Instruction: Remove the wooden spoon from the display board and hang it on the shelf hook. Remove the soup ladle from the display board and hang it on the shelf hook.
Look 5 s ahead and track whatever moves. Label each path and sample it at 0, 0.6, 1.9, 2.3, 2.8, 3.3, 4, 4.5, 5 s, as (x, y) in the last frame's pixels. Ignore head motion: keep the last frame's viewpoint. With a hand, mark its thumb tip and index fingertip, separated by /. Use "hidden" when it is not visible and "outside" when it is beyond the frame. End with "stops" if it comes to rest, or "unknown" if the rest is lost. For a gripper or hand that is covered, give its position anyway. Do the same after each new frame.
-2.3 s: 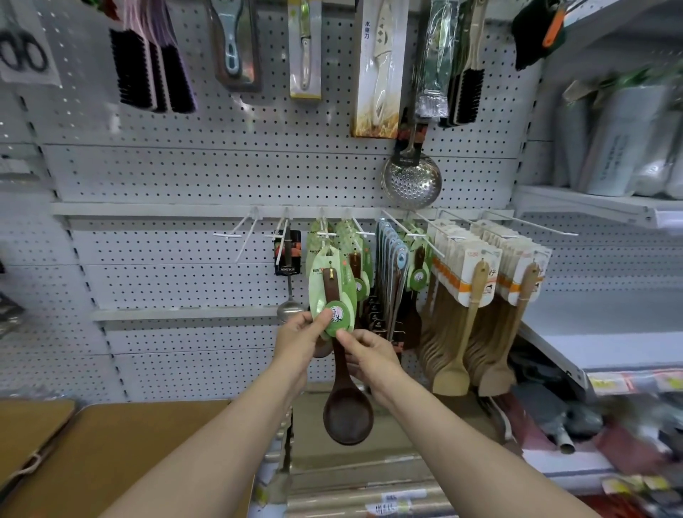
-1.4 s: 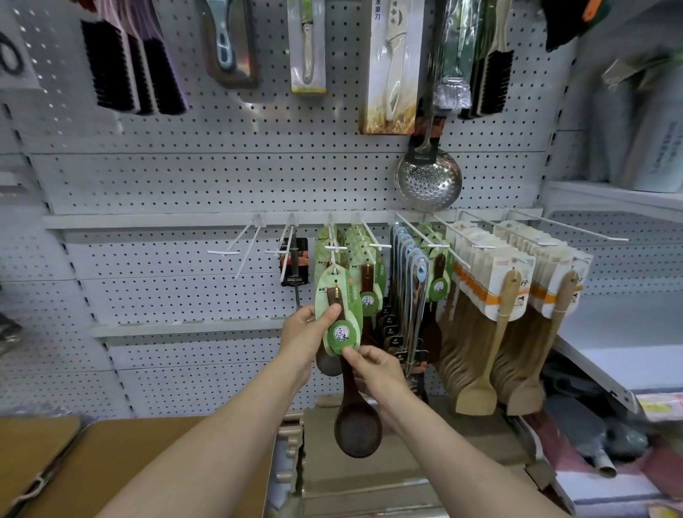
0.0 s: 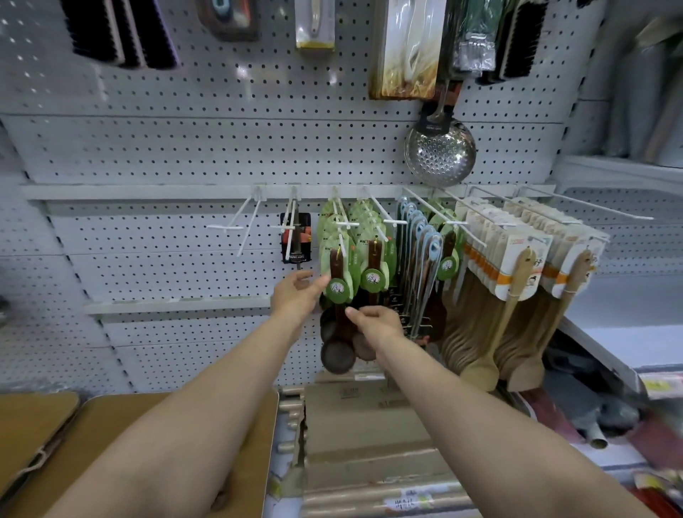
steel soup ladle with black card: hidden (228, 448) (228, 448) (225, 446) (235, 443) (259, 448) (203, 470) (199, 444) (270, 379)
steel soup ladle with black card: hidden hidden hidden hidden (230, 425) (239, 453) (168, 485) (95, 475) (143, 408)
left hand: (328, 273)/(314, 271) (219, 309)/(198, 274) (166, 406)/(162, 398) (209, 435)/(205, 437) (223, 427)/(219, 441) (243, 433)/(237, 439) (168, 465)/(170, 465) (110, 432)/(112, 437) (156, 370)/(159, 366)
right hand: (343, 308)/(355, 311) (251, 313)/(260, 271) (215, 396)/(235, 396) (226, 423)/(238, 425) (245, 428)/(247, 431) (268, 438)/(268, 441) (214, 447)/(211, 452) (211, 411)/(216, 417) (275, 348)/(287, 357)

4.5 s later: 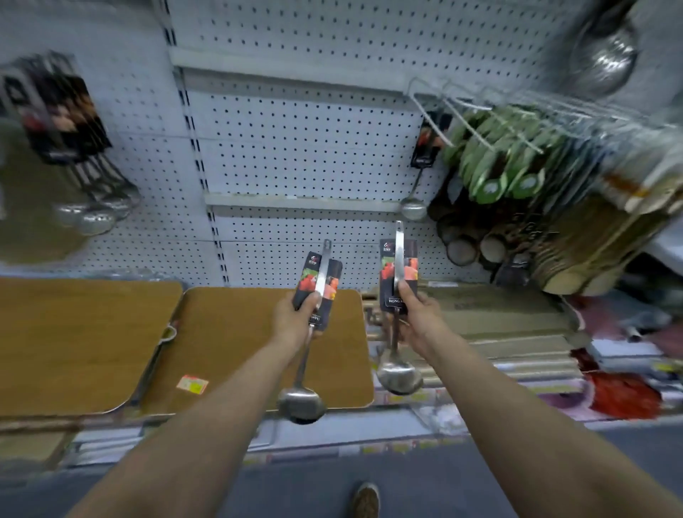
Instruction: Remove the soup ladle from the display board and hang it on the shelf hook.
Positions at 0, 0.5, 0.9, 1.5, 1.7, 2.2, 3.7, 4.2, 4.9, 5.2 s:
steel soup ladle with black card: (398, 308) (476, 256) (476, 236) (453, 203) (441, 194) (439, 189) (441, 152) stops
steel soup ladle with black card: (312, 327) (364, 274) (399, 251) (423, 247) (420, 240) (434, 237) (484, 232) (480, 229) (471, 229) (463, 213)
left hand: (318, 295)/(315, 300) (377, 243)/(371, 241) (409, 221)/(406, 221) (427, 221)/(425, 217) (427, 217)/(423, 214) (438, 207)/(435, 205) (491, 176)/(487, 180) (489, 174)/(486, 177) (482, 175)/(482, 181) (473, 165)/(471, 171)
right hand: (396, 285)/(392, 291) (479, 232)/(472, 242) (477, 216)/(476, 226) (452, 187)/(453, 196) (439, 178)/(435, 190) (435, 186)/(429, 205) (477, 235)/(474, 244) (477, 226)/(468, 240) (461, 228)/(455, 243) (450, 212)/(455, 229)

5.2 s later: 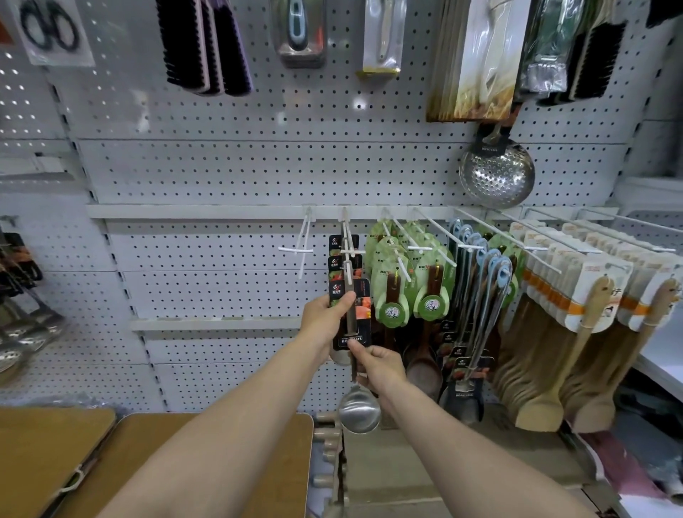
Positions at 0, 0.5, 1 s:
steel soup ladle with black card: (353, 344) (347, 333) (349, 327)
left hand: (352, 292)/(354, 298) (350, 291)/(350, 294) (344, 304)/(325, 307)
right hand: (344, 342)/(350, 361) (341, 333)/(345, 350) (367, 340)/(373, 353)

